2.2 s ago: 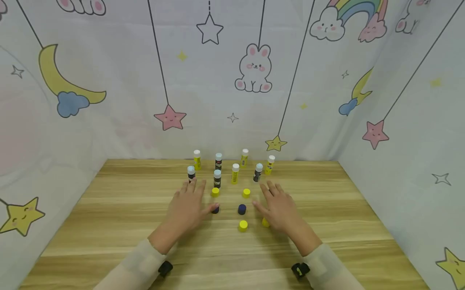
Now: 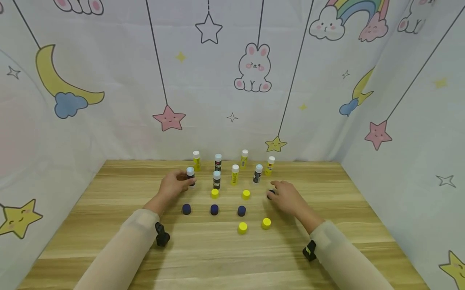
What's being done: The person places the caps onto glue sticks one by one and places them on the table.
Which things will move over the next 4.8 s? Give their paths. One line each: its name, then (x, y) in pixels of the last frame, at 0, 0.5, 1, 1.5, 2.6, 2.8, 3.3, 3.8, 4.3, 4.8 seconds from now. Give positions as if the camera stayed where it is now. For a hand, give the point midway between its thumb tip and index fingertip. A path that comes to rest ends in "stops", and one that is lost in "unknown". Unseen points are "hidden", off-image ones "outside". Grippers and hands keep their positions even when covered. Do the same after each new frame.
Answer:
dark blue glue stick: (191, 176) (191, 176) (192, 177) (190, 176) (203, 181) (207, 182) (215, 185) (221, 188) (226, 190) (228, 193)
dark blue cap: (272, 193) (271, 193) (271, 193) (272, 192) (265, 190) (263, 189) (257, 190) (251, 190) (247, 192) (244, 192)
left hand: (189, 176) (191, 176) (193, 175) (191, 172) (204, 180) (206, 183) (215, 186) (220, 188) (224, 191) (226, 193)
right hand: (264, 186) (263, 190) (263, 193) (264, 192) (257, 188) (256, 187) (251, 186) (246, 186) (241, 187) (240, 187)

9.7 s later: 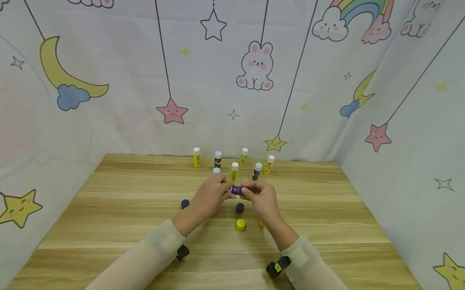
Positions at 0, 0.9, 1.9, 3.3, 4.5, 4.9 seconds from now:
dark blue glue stick: (233, 190) (233, 189) (236, 187) (280, 188) (317, 190) (325, 190)
dark blue cap: (242, 190) (241, 189) (252, 187) (294, 186) (329, 182) (335, 182)
left hand: (231, 191) (230, 190) (224, 187) (214, 185) (209, 179) (211, 179)
right hand: (237, 187) (236, 185) (247, 182) (287, 182) (318, 178) (324, 178)

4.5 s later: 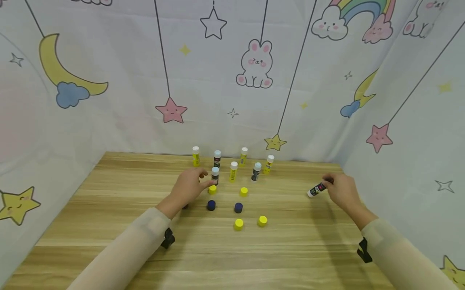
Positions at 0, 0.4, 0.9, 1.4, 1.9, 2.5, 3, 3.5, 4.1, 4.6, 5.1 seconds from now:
dark blue glue stick: (316, 190) (324, 190) (330, 191) (333, 190) (331, 191) (333, 190) stops
dark blue cap: (328, 182) (334, 182) (337, 182) stops
left hand: (208, 178) (210, 178) (211, 176) (210, 176) (213, 177) (215, 177) (215, 176) (216, 175) (214, 170) stops
right hand: (317, 179) (324, 179) (328, 178) (330, 178) (327, 178) (308, 187) (299, 193) (289, 195) (280, 197) (275, 197) (265, 196)

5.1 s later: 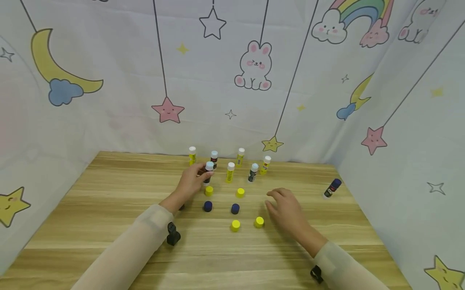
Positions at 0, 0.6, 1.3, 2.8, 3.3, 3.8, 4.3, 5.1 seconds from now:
dark blue glue stick: (209, 172) (208, 173) (206, 174) (206, 173) (207, 175) (209, 176) (213, 179) (216, 182)
dark blue cap: (235, 209) (235, 209) (235, 209) (235, 206) (235, 201) (237, 196) (239, 191) (238, 186)
left hand: (209, 170) (209, 172) (208, 173) (207, 173) (207, 174) (211, 177) (214, 179) (215, 182)
right hand: (262, 197) (246, 197) (232, 202) (229, 204) (229, 200) (232, 195) (235, 188) (233, 183)

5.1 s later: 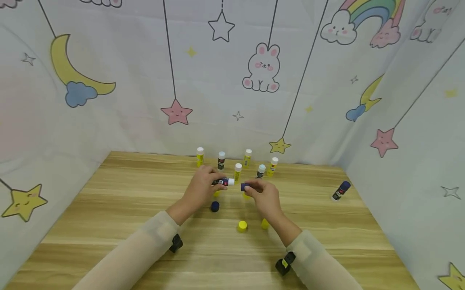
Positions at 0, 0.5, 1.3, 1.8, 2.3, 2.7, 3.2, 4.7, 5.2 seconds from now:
dark blue glue stick: (223, 182) (225, 184) (226, 185) (228, 189) (229, 191) (230, 191) (231, 192) (237, 192) (250, 191)
dark blue cap: (245, 187) (242, 185) (241, 185) (239, 189) (239, 191) (240, 191) (241, 192) (248, 192) (264, 190)
left hand: (223, 182) (225, 184) (225, 185) (227, 190) (228, 191) (230, 192) (230, 193) (231, 193) (224, 188)
right hand: (240, 184) (238, 182) (237, 183) (235, 186) (236, 188) (236, 189) (237, 190) (244, 190) (259, 187)

